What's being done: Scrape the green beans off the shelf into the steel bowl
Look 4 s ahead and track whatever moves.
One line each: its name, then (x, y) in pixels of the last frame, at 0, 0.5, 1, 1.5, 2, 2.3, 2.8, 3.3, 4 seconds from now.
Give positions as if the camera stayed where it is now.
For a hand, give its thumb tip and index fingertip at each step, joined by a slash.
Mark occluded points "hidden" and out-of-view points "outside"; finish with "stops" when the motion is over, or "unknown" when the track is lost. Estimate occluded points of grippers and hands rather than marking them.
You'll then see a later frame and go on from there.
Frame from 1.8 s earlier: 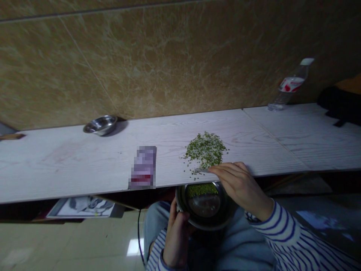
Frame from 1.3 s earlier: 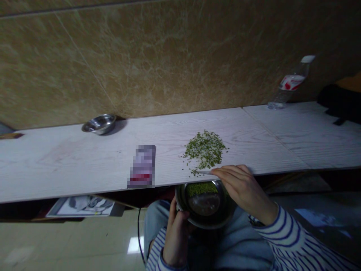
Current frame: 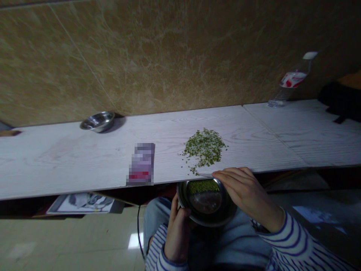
steel bowl with green beans: (206, 200) (206, 201) (203, 200) (202, 200) (204, 200) (202, 200) (196, 200) stops
small clear plastic scraper: (205, 175) (205, 170) (200, 171) (196, 170) (196, 174) (193, 170) (196, 172) (199, 167) (196, 159)
left hand: (189, 206)/(182, 189) (188, 206)/(181, 188) (186, 206)/(180, 188) (184, 206)/(178, 188) (187, 206)/(180, 187) (185, 207)/(177, 188) (179, 206)/(172, 189) stops
right hand: (223, 181)/(212, 176) (222, 176)/(210, 171) (216, 176)/(204, 170) (212, 175)/(200, 170) (213, 179)/(201, 173) (208, 176)/(197, 170) (208, 178)/(199, 171) (210, 173)/(203, 165) (207, 162)/(200, 156)

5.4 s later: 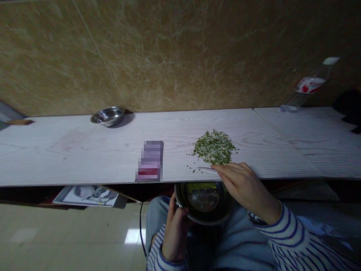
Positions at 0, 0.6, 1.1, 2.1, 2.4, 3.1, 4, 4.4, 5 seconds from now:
steel bowl with green beans: (204, 201) (205, 201) (203, 201) (202, 201) (205, 200) (211, 202) (197, 200) (198, 201) (210, 203)
small clear plastic scraper: (206, 169) (210, 159) (207, 158) (201, 162) (205, 161) (212, 163) (189, 163) (190, 175) (198, 172)
left hand: (186, 205)/(177, 187) (186, 206)/(178, 188) (185, 205)/(176, 188) (185, 205)/(177, 188) (188, 205)/(180, 187) (193, 206)/(184, 187) (180, 205)/(173, 187) (181, 206)/(173, 188) (192, 208)/(185, 189)
right hand: (220, 173)/(210, 167) (222, 164)/(214, 157) (217, 162)/(210, 154) (213, 166)/(204, 159) (217, 165)/(209, 158) (224, 168)/(215, 161) (202, 164)/(193, 160) (205, 172)/(195, 174) (213, 177)/(202, 173)

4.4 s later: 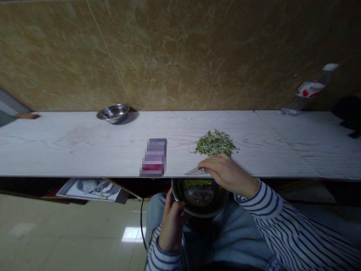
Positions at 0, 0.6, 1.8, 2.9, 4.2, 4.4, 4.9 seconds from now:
steel bowl with green beans: (200, 196) (210, 198) (230, 200) (223, 195) (218, 198) (221, 198) (224, 199)
small clear plastic scraper: (192, 171) (200, 168) (247, 169) (243, 142) (247, 142) (246, 144) (244, 145)
left hand: (183, 200)/(176, 183) (194, 202)/(187, 185) (215, 203)/(205, 191) (208, 193)/(197, 183) (201, 201)/(194, 189) (205, 200)/(197, 189) (206, 197)/(197, 185)
right hand: (207, 168)/(197, 170) (215, 174)/(204, 169) (263, 176)/(252, 167) (250, 146)/(246, 145) (255, 145)/(252, 145) (254, 147)/(251, 147) (251, 148)/(248, 147)

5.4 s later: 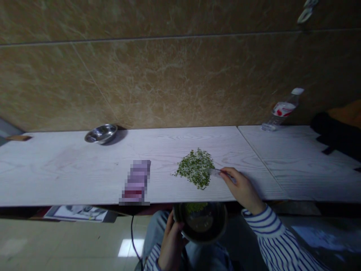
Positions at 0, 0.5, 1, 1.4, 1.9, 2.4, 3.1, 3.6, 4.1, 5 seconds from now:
small clear plastic scraper: (215, 172) (198, 153) (197, 163) (203, 162) (206, 143) (201, 153) (197, 164) (196, 171) (198, 177) (199, 177)
right hand: (222, 174)/(219, 171) (203, 153)/(200, 152) (203, 162)/(198, 162) (209, 162)/(204, 161) (211, 144)/(209, 143) (206, 154)/(203, 154) (205, 165)/(201, 164) (205, 171)/(200, 170) (206, 176)/(201, 175) (206, 175)/(201, 174)

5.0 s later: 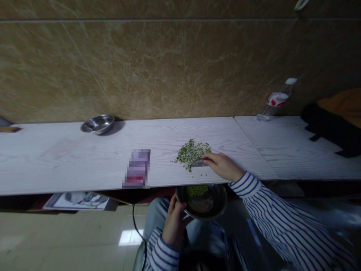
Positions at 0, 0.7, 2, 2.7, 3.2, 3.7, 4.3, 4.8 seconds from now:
steel bowl with green beans: (201, 201) (202, 201) (207, 202) (210, 203) (209, 203) (211, 203) (209, 202) (207, 201)
small clear plastic scraper: (198, 163) (202, 159) (215, 162) (225, 168) (228, 176) (224, 179) (221, 175) (218, 177)
left hand: (185, 202)/(181, 190) (185, 202)/(182, 191) (191, 203)/(189, 191) stops
right hand: (204, 161)/(200, 160) (208, 158)/(203, 158) (222, 164)/(218, 162) (234, 171)/(230, 168) (238, 180)/(234, 176) (234, 184)/(230, 178) (231, 179)/(226, 176) (227, 181)/(222, 178)

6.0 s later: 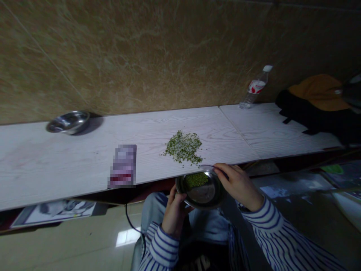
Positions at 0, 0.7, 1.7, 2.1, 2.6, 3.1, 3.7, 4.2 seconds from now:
steel bowl with green beans: (200, 188) (195, 188) (191, 189) (189, 190) (186, 191) (185, 191) (189, 191) (183, 193)
small clear plastic scraper: (208, 168) (205, 164) (197, 161) (190, 163) (186, 162) (184, 165) (189, 165) (180, 167)
left hand: (185, 193)/(182, 182) (181, 193)/(178, 182) (177, 193)/(174, 183) (175, 194)/(172, 183) (172, 194)/(169, 183) (171, 196)/(168, 183) (174, 196)/(172, 184) (169, 199)/(166, 186)
right hand: (217, 170)/(212, 167) (213, 166)/(209, 163) (205, 164)/(201, 161) (199, 164)/(194, 162) (195, 164)/(190, 161) (193, 166)/(188, 164) (197, 167)/(192, 164) (189, 168)/(185, 165)

